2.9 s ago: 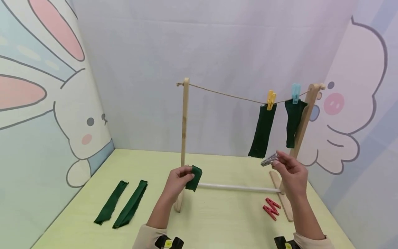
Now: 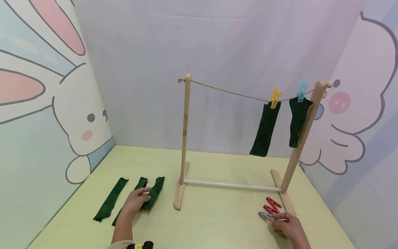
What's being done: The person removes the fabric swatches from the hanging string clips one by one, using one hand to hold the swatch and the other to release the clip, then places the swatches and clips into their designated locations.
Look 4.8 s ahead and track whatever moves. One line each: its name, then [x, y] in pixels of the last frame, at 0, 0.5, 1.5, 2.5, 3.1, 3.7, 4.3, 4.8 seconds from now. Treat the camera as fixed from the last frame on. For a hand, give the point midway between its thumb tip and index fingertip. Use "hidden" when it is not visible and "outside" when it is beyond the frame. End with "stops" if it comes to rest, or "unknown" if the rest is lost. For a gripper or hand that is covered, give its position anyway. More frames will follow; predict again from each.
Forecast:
left hand: [148, 196] [146, 203] [147, 207] [153, 193] [171, 183] [185, 178] [197, 171] [210, 167]
right hand: [275, 225] [277, 228] [275, 228] [284, 212] [289, 190] [286, 175] [289, 164] [290, 148]

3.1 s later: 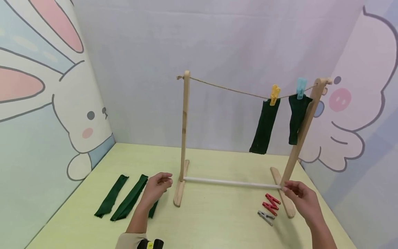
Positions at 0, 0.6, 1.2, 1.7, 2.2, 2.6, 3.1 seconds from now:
left hand: [171, 181] [184, 175] [196, 169] [209, 165] [221, 161] [230, 157] [239, 154]
right hand: [288, 187] [285, 173] [288, 161] [289, 145] [294, 129] [295, 117] [293, 102]

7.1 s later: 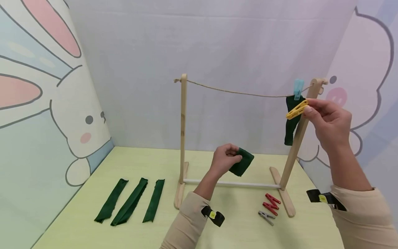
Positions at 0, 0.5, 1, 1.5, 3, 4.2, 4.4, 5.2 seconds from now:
wide green fabric swatch: hidden [231, 174] [224, 183] [213, 183] [192, 200] [190, 208] [190, 207] [190, 213]
yellow clothespin: hidden [286, 143] [281, 160] [272, 170] [263, 191] [257, 194] stops

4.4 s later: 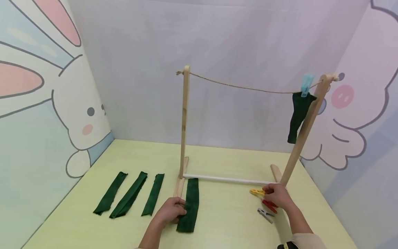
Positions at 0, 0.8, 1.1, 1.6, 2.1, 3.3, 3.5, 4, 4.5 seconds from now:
left hand: [185, 213] [190, 197] [198, 188] [213, 181] [221, 170] [246, 159] [249, 156] [258, 150] [263, 147]
right hand: [267, 197] [265, 195] [267, 190] [280, 180] [293, 171] [314, 141] [315, 135] [321, 119] [323, 103]

